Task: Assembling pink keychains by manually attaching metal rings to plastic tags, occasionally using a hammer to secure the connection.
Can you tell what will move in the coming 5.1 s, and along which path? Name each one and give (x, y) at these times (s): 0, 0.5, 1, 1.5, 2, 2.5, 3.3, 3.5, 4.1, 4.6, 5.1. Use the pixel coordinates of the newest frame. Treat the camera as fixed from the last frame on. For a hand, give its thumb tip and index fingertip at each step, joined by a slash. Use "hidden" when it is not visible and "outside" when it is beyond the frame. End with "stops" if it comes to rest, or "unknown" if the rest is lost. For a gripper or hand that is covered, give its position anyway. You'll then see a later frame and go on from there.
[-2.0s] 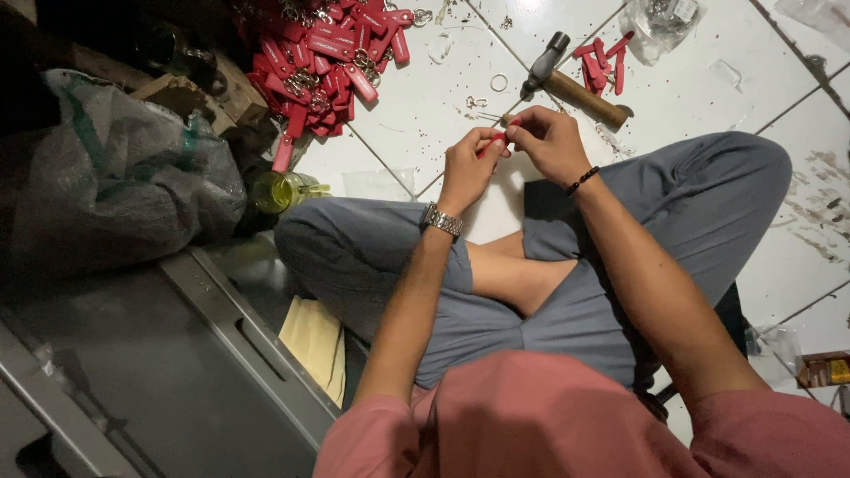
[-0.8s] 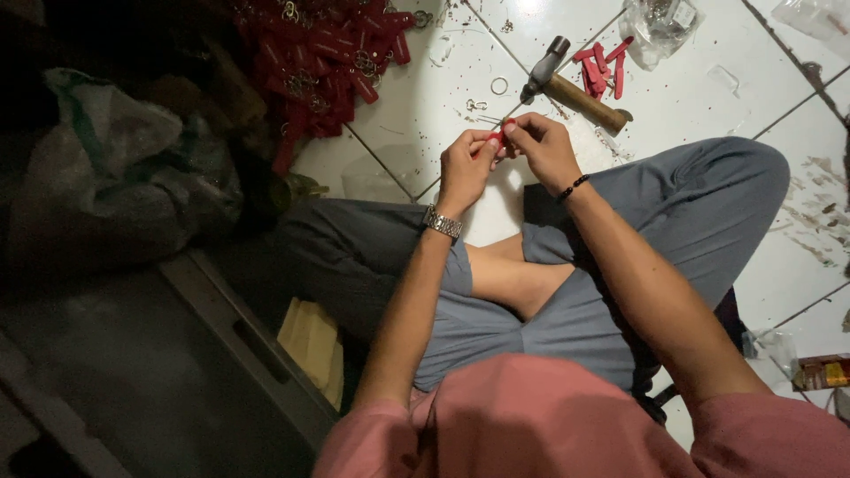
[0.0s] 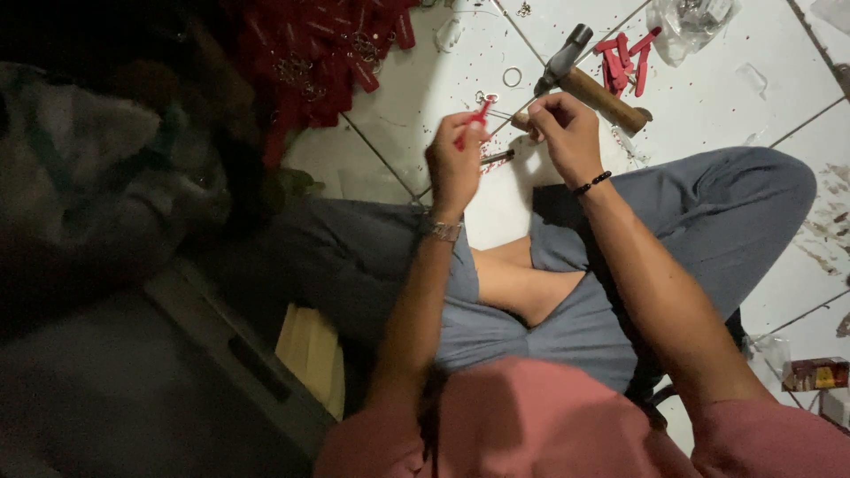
pink plastic keychain tag: (473, 125) (465, 112) (487, 108) (492, 118) (499, 118) (500, 129) (507, 133) (511, 132) (505, 122) (476, 126) (490, 133)
metal swivel clasp: (486, 97) (486, 97) (486, 97) (486, 97) (486, 97) (486, 97) (486, 97) (486, 97) (486, 97) (501, 102) (518, 108)
left hand: (475, 124)/(474, 116) (466, 113)/(467, 109) (485, 118)/(487, 100) (494, 130)/(494, 97) (493, 121)/(493, 115) (495, 124)/(496, 125) (503, 135)/(504, 133) (503, 137)/(504, 136) (497, 131)/(501, 132) (465, 132)/(478, 133) (481, 136)/(489, 140)
right hand: (531, 106)/(531, 111) (522, 108)/(522, 109) (505, 117)/(501, 110) (506, 116)/(503, 118) (505, 122)/(503, 124) (507, 126)/(506, 124) (512, 131)/(511, 130) (516, 134)/(515, 136) (505, 131)/(507, 131) (499, 99)/(495, 98) (525, 115)/(526, 97)

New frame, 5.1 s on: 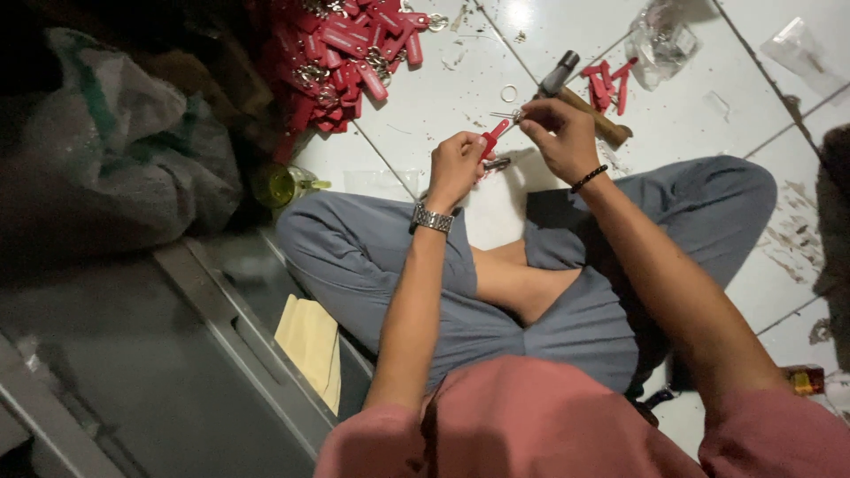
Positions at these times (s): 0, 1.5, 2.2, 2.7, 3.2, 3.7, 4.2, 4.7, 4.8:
pink plastic keychain tag: (491, 138) (497, 156) (484, 145) (501, 142) (509, 158) (507, 158) (505, 158) (475, 101) (475, 107)
metal swivel clasp: (517, 117) (519, 137) hidden hidden hidden hidden hidden hidden hidden
metal key ring: (509, 93) (509, 93) (516, 106) (522, 117) (525, 144) hidden hidden hidden hidden
left hand: (483, 140)/(490, 146) (493, 151)/(502, 157) (478, 140)/(486, 144) (493, 142)/(501, 145) (504, 155)/(508, 160) (506, 160)/(511, 162) (500, 157)/(502, 160) (474, 102)/(477, 107) (470, 106)/(468, 108)
right hand: (523, 123)/(524, 107) (518, 146)/(519, 135) (513, 95)/(512, 89) (518, 118)/(523, 110) (530, 141)/(526, 134) (514, 163)/(517, 152) (510, 160)/(511, 156) (487, 97)/(484, 97) (485, 102)/(483, 103)

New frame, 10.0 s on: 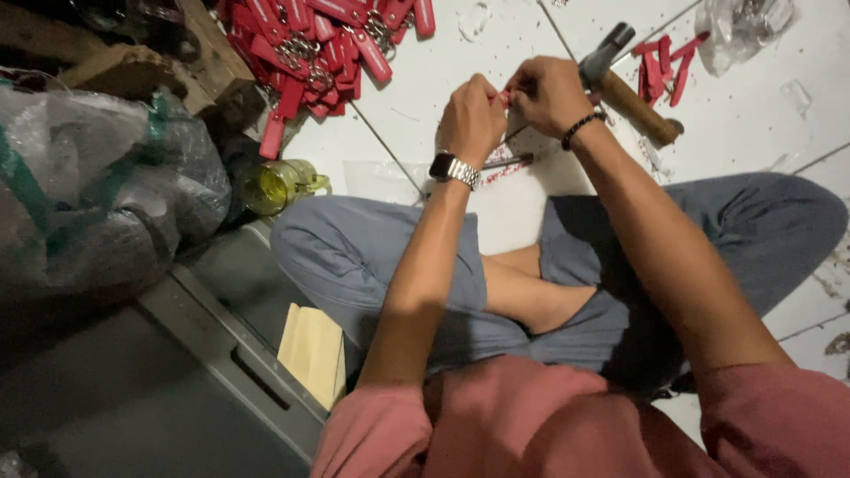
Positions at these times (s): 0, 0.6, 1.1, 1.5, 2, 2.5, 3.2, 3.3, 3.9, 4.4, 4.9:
right hand: (515, 92)/(511, 91) (521, 90)/(516, 90) (519, 96)/(508, 93) (514, 91)/(507, 89) (568, 64)/(558, 59) (581, 4)/(572, 0) outside (567, 6)/(568, 7) (535, 88)/(535, 85) (528, 99)/(514, 94) (521, 95)/(511, 97)

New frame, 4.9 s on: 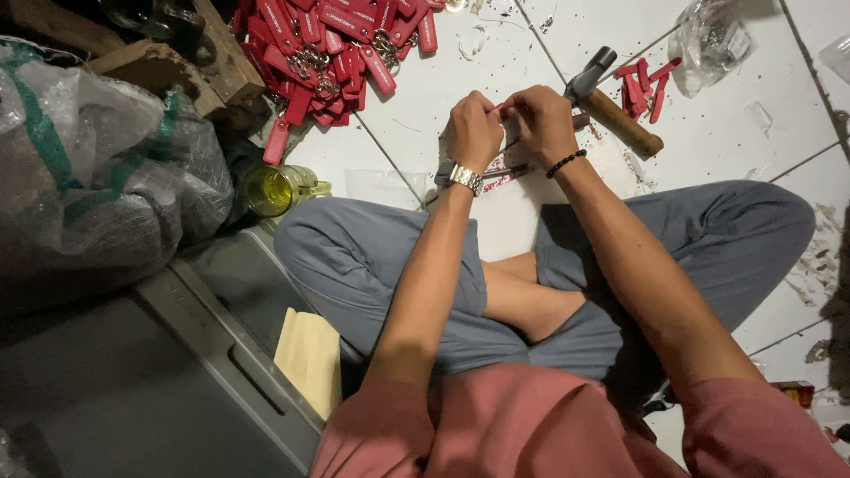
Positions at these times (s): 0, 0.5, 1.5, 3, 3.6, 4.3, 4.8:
pink plastic keychain tag: (501, 110) (499, 108) (499, 109) (514, 124) stops
left hand: (491, 113)/(490, 114) (493, 113)/(491, 114) (478, 126)/(491, 115) (507, 137)/(508, 136) (506, 140)/(507, 139) (503, 144)/(510, 141) (503, 143)/(512, 134)
right hand: (516, 109)/(506, 110) (511, 108)/(509, 105) (518, 106)/(505, 115) (525, 117)/(535, 123) (533, 131)/(533, 109) (533, 101)/(528, 103) (528, 121)/(523, 119)

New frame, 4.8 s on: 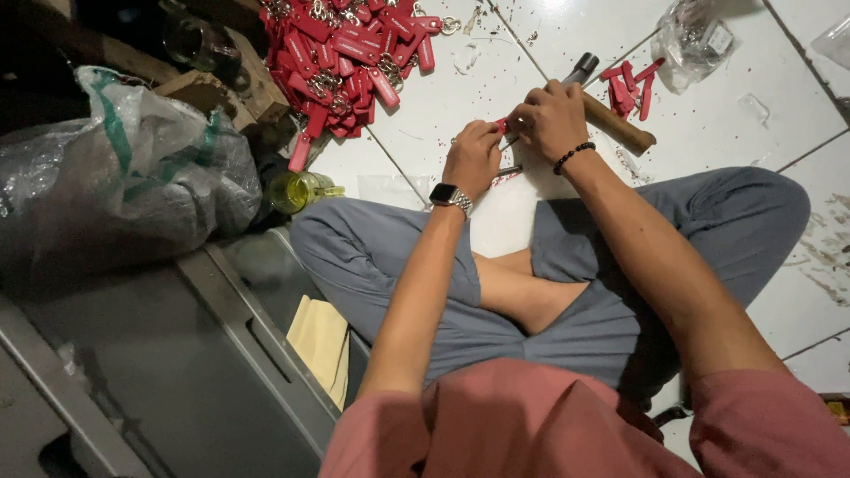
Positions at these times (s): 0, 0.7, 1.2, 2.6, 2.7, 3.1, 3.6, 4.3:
metal punch rod: (506, 171) (483, 134) (498, 121) (503, 121) (504, 120) (507, 122) (499, 129) (499, 124)
wooden-handled hammer: (595, 112) (595, 112) (595, 112) (592, 107) (596, 104) (581, 80) (535, 126) (543, 120)
left hand: (493, 143)/(502, 134) (491, 137)/(491, 129) (509, 124)/(506, 104) (510, 124)/(511, 110) (511, 124)/(510, 112) (513, 124)/(513, 108) (510, 124)/(511, 113) (506, 120)/(509, 107)
right hand: (519, 123)/(514, 121) (517, 122)/(520, 124) (516, 127)/(518, 117) (610, 110)/(608, 103) (605, 107)/(607, 99) (574, 103)/(580, 103) (539, 146)/(554, 142) (546, 140)/(560, 139)

